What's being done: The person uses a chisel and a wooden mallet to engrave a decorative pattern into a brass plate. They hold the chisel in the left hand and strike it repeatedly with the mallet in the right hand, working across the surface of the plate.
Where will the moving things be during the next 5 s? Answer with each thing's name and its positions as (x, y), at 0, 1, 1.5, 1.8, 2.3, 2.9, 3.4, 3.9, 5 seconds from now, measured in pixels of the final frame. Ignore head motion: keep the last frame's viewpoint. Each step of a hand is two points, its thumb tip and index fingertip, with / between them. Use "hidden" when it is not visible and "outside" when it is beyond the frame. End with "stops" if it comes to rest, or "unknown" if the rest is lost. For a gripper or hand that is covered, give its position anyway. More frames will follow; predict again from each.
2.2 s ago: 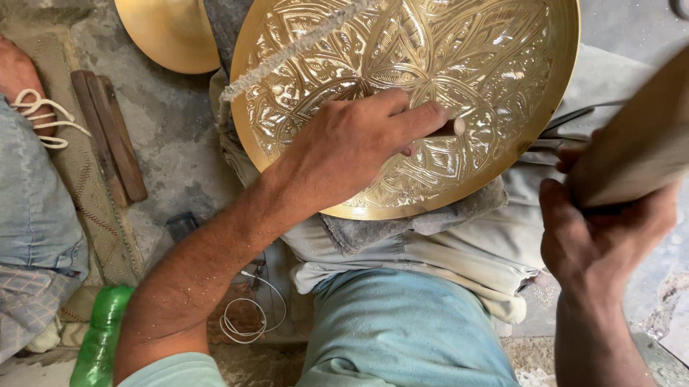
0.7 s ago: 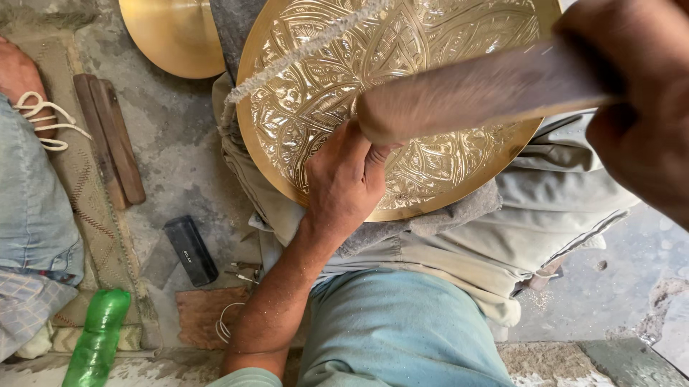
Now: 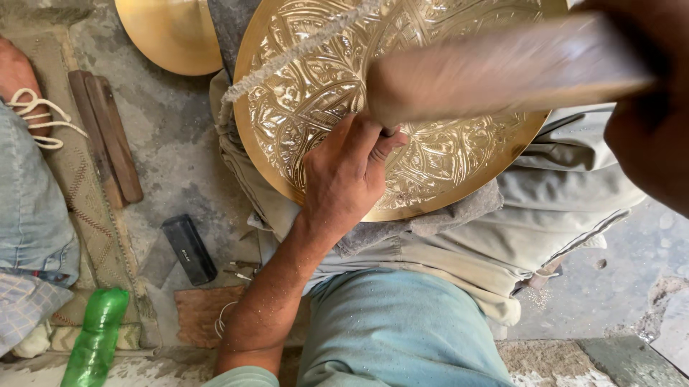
wooden mallet: (527, 67) (542, 82) (567, 96) (585, 115) (622, 103) (548, 133) (605, 138) (545, 141) (611, 157)
chisel with flat-topped handle: (388, 131) (390, 129) (395, 126) (399, 124) (417, 124) (420, 126) (432, 130) (431, 131) (445, 134)
left hand: (403, 137)/(391, 110) (405, 137)/(395, 104) (407, 141)/(399, 109) (407, 138)/(406, 107) (405, 142)/(417, 107) (405, 142)/(422, 113) (411, 141)/(431, 116) (413, 135)/(434, 117) (417, 141)/(443, 119)
right hand: (601, 100)/(598, 59) (612, 122)/(610, 74) (607, 156)/(599, 102) (597, 161)/(617, 104) (577, 143)/(605, 85) (577, 166)/(601, 118) (571, 164)/(592, 119) (578, 164)/(597, 133) (563, 183)/(579, 148)

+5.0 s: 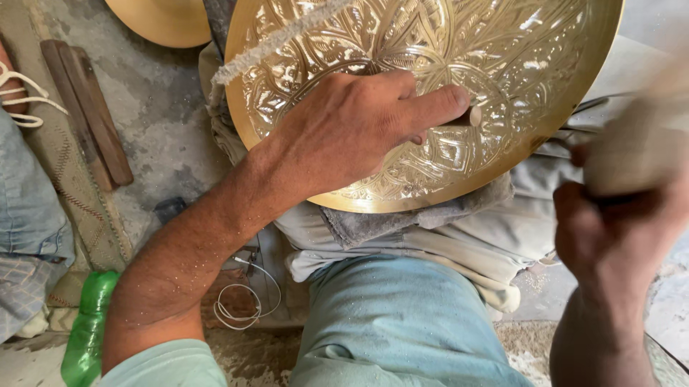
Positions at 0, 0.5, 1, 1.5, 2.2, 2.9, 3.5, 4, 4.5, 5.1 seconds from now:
wooden mallet: (641, 145) (639, 143) (621, 139) (519, 64) (517, 108) (634, 174) (552, 106) (552, 120) (648, 114) (673, 106)
chisel with flat-topped handle: (461, 117) (465, 122) (370, 104) (369, 140) (412, 138) (454, 136) (398, 117) (410, 124) (433, 123) (423, 122)
left hand: (428, 125)/(460, 101) (424, 125)/(460, 105) (407, 123)/(393, 94) (399, 137)/(377, 123) (393, 141)/(388, 125) (419, 133)/(451, 119) (406, 139)/(400, 115) (416, 138)/(413, 110) (422, 141)/(443, 102) (413, 142)/(430, 108)
right hand: (582, 171)/(607, 134) (563, 197)/(605, 151) (591, 189)/(615, 150) (610, 136)/(622, 87) (623, 113)/(631, 65) (590, 177)/(619, 143) (618, 142)/(622, 89) (633, 153)/(629, 99) (623, 150)/(627, 96) (611, 154)/(629, 98)

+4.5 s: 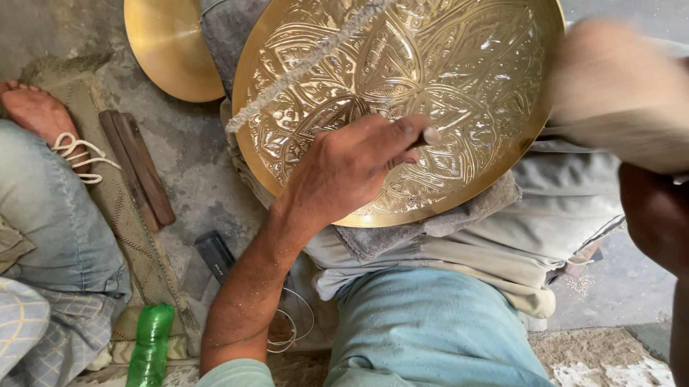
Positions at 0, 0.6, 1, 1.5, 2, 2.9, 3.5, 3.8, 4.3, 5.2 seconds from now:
wooden mallet: (630, 102) (654, 90) (628, 96) (640, 92) (644, 89) (525, 110) (565, 73) (583, 83) (551, 127) (667, 108)
chisel with flat-topped handle: (423, 138) (414, 138) (414, 144) (408, 139) (402, 140) (392, 146) (391, 146) (388, 144) (307, 179) hidden
left hand: (418, 156)/(428, 118) (409, 157)/(417, 125) (412, 160)/(417, 127) (412, 157)/(411, 123) (409, 157)/(404, 125) (402, 155)/(397, 130) (402, 156)/(395, 133) (401, 157)/(391, 132) (339, 172)/(322, 159) (294, 201)/(277, 188)
right hand: (615, 139)/(603, 88) (605, 144)/(607, 89) (605, 142)/(594, 93) (612, 142)/(613, 88) (620, 143)/(606, 83) (613, 116)/(607, 54) (612, 120)/(589, 66) (615, 122)/(594, 70) (600, 158)/(594, 110) (613, 137)/(640, 123)

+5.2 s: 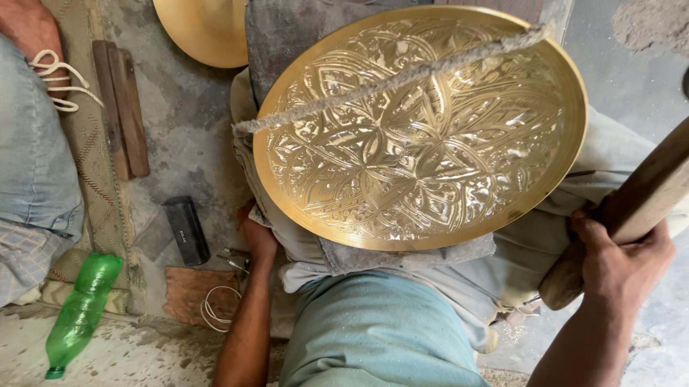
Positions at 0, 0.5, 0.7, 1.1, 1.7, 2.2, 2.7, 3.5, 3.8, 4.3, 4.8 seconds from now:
wooden mallet: (630, 210) (634, 201) (633, 201) (631, 202) (628, 140) (577, 147) (536, 175) (537, 157) (643, 166) (615, 152) (529, 161)
chisel with rounded dark-tipped handle: hidden (223, 236) (231, 241) (328, 171) (413, 164) (411, 159) (402, 175) (404, 162) (401, 165) (397, 165) (386, 177)
left hand: (280, 192)/(266, 174) (233, 229)/(231, 224) (239, 239)/(232, 229) (359, 189)/(333, 153) (413, 181)/(419, 151) (408, 177)/(412, 150) (411, 185)/(415, 158) (404, 178)/(406, 151) (402, 179)/(404, 155) (405, 185)/(397, 157) (399, 186)/(393, 160)
right hand: (581, 219)/(606, 214) (579, 222)/(603, 213) (578, 221)/(602, 212) (574, 218)/(603, 211) (599, 230)/(617, 209) (599, 216)/(597, 166) (626, 225)/(607, 152) (625, 218)/(601, 141) (632, 225)/(606, 148) (629, 218)/(597, 140) (632, 219)/(598, 140)

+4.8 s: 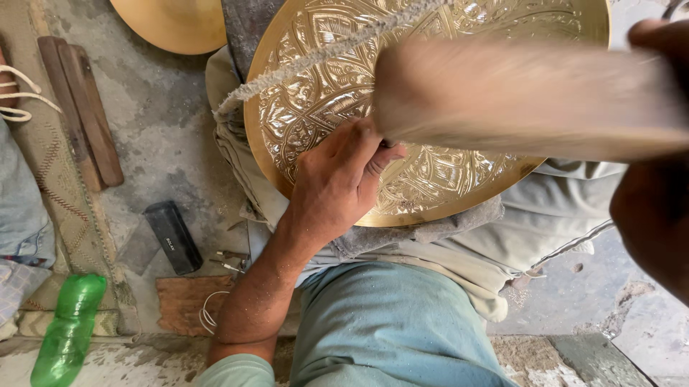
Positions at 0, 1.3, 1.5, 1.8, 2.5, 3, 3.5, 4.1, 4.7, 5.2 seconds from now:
wooden mallet: (544, 102) (557, 76) (538, 113) (585, 122) (632, 188) (684, 166) (681, 179) (655, 182) outside (679, 140)
chisel with rounded dark-tipped handle: (388, 143) (391, 136) (390, 147) (349, 195) hidden hidden hidden hidden hidden hidden
left hand: (402, 151)/(394, 122) (401, 153)/(396, 128) (403, 154)/(398, 129) (375, 190)/(364, 172) (258, 192)/(253, 182) (270, 215)/(271, 186) (258, 214)/(238, 195) (251, 204)/(241, 194) (212, 122)/(206, 116) (272, 193)/(239, 180)
right hand: (662, 146)/(621, 65) (634, 147)/(616, 85) (622, 149)/(617, 93) (616, 169)/(631, 131) (621, 163)/(632, 158) (616, 172)/(625, 168) (621, 164)/(640, 158) (624, 159)/(639, 151) (620, 160)/(633, 160) (606, 163)/(622, 163)

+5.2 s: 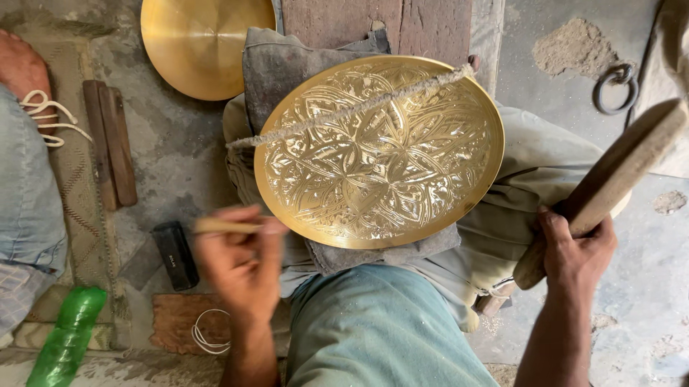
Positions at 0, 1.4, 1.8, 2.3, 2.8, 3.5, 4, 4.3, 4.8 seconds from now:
wooden mallet: (601, 191) (395, 184) (387, 180) (380, 175) (382, 185) (406, 166) (404, 199) (401, 195) (405, 166)
chisel with light wooden handle: (235, 226) hidden hidden hidden hidden (356, 190) (360, 189) (363, 189) (366, 188)
left hand: (271, 222)/(246, 210) (367, 190)/(364, 185) (369, 189)/(366, 180) (369, 190)/(366, 178) (367, 193)/(366, 185) (373, 201)/(364, 187) (362, 195)/(360, 186) (361, 194)/(360, 190) (375, 191)/(370, 185)
right hand: (547, 207)/(562, 207) (459, 191)/(460, 157) (463, 185)/(457, 153) (464, 188)/(459, 155) (468, 189)/(465, 162) (458, 212)/(478, 175) (442, 196)/(454, 177) (448, 198)/(462, 185) (468, 195)/(475, 184)

